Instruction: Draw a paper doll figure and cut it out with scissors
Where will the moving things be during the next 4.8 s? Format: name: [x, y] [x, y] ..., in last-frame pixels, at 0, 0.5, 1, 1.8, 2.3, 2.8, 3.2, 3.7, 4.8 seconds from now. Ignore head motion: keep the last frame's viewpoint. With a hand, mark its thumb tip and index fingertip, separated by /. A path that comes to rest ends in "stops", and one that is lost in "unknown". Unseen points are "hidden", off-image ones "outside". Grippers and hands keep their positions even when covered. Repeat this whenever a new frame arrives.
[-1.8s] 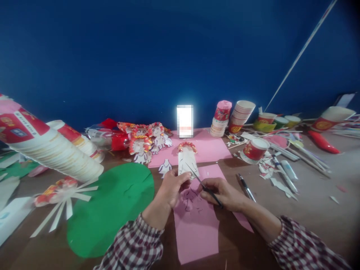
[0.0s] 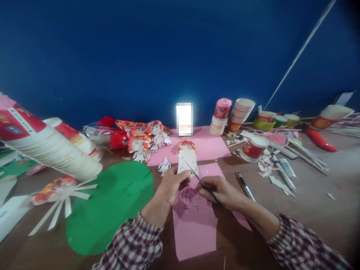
white paper piece with doll drawing: [188, 162] [187, 162] [188, 162] [188, 163] [188, 163] [189, 166] [189, 166] [190, 169] [191, 170]
black-handled scissors: [202, 184] [202, 183] [202, 182] [203, 183] [204, 181] [203, 179] [203, 178] [205, 178] [204, 175]
right hand: [198, 195]/[200, 195] [201, 190]/[199, 193] [200, 192]/[201, 194] [200, 193]/[200, 192] [202, 190]/[201, 191] [203, 187]/[199, 189] [202, 186]/[200, 188] stops

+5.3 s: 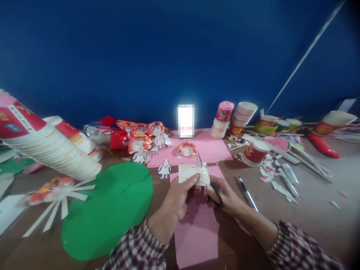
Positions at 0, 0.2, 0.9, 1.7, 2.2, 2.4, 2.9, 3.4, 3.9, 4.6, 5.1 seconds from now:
white paper piece with doll drawing: [193, 173] [193, 172] [193, 173] [181, 162] [188, 165] [189, 165] [187, 162] [177, 158] [179, 159] stops
black-handled scissors: [206, 179] [206, 179] [207, 180] [209, 176] [211, 175] [210, 175] [214, 174] [208, 176] [202, 179] [207, 190] [250, 193]
left hand: [200, 175]/[200, 177] [200, 175]/[199, 177] [199, 175]/[198, 175] [185, 166]/[181, 164] [192, 172]/[188, 168] [193, 173]/[188, 167] [188, 168]/[181, 164] [179, 164]/[173, 162] [182, 165]/[177, 163] stops
right hand: [204, 186]/[198, 189] [204, 186]/[198, 188] [203, 186]/[201, 190] [204, 186]/[201, 175] [204, 184]/[202, 175] [203, 185]/[204, 175] [207, 178]/[219, 180] [203, 185]/[212, 180] [200, 189]/[198, 180] [205, 209]/[205, 192] [261, 209]/[254, 197]

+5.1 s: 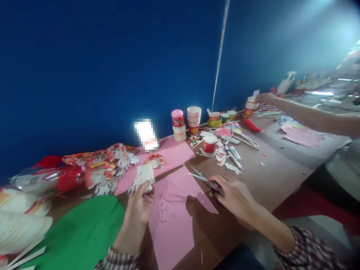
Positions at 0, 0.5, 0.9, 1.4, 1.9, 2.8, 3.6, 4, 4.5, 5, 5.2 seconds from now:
black-handled scissors: [208, 181] [209, 179] [214, 169] [235, 159] [237, 159] [240, 171] [238, 150] [239, 153] [212, 161] [236, 131] [235, 136]
white marker pen: [234, 159] [234, 159] [234, 159] hidden hidden [229, 166] [219, 169] stops
small white and blue glue tube: [235, 153] [235, 153] [235, 153] [235, 153] [235, 153] [235, 153] [235, 153] [231, 152] [207, 162] [202, 159] [202, 159]
right hand: [217, 191]/[210, 183] [219, 187]/[215, 181] [222, 177]/[219, 171] [241, 165]/[237, 158] [242, 164]/[240, 158] [244, 177]/[240, 169] [239, 156]/[240, 151] [238, 158]/[238, 152] [217, 166]/[214, 159] [234, 140]/[232, 134] [237, 137]/[238, 134]

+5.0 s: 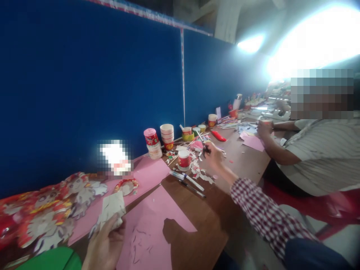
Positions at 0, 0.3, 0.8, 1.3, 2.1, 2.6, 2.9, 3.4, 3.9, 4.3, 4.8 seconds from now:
black-handled scissors: [204, 145] [206, 148] [215, 147] [229, 162] [209, 150] [209, 149] [210, 149] [218, 150] [196, 153] [208, 153] [208, 149]
right hand: [204, 152]/[202, 147] [207, 149]/[208, 146] [213, 149]/[214, 145] [232, 164]/[230, 158] [211, 155]/[210, 149] unknown

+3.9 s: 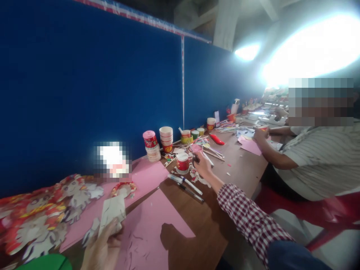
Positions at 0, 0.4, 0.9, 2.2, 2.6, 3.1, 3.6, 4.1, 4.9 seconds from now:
black-handled scissors: [195, 156] [207, 157] [206, 152] [139, 232] [143, 229] [193, 183] [198, 181] [181, 183] [143, 226]
right hand: [196, 159]/[195, 153] [211, 160]/[210, 154] [206, 155]/[208, 149] [133, 247]/[135, 240] [135, 243]/[135, 235] [198, 187]/[194, 181] [202, 186]/[198, 180] [179, 194]/[180, 185] [136, 237]/[136, 229]

